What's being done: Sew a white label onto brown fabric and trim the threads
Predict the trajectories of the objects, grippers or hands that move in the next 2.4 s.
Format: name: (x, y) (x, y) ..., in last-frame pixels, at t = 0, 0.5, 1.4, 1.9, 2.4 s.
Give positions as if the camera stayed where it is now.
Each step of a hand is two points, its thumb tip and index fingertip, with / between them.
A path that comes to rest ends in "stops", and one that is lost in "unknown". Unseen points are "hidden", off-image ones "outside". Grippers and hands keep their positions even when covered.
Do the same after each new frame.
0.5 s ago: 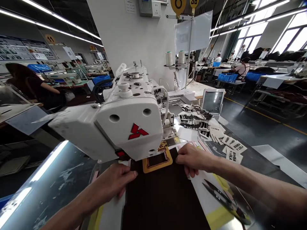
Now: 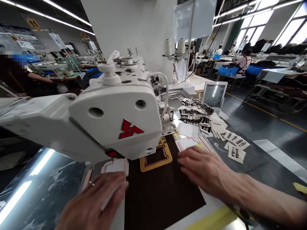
brown fabric piece: (161, 184) (155, 174) (156, 166) stops
left hand: (126, 187)/(127, 176) (133, 184)/(133, 164) unknown
right hand: (182, 166)/(176, 162) (177, 167)/(170, 155) (190, 190)/(179, 178) (188, 190)/(181, 175) (190, 189)/(184, 178)

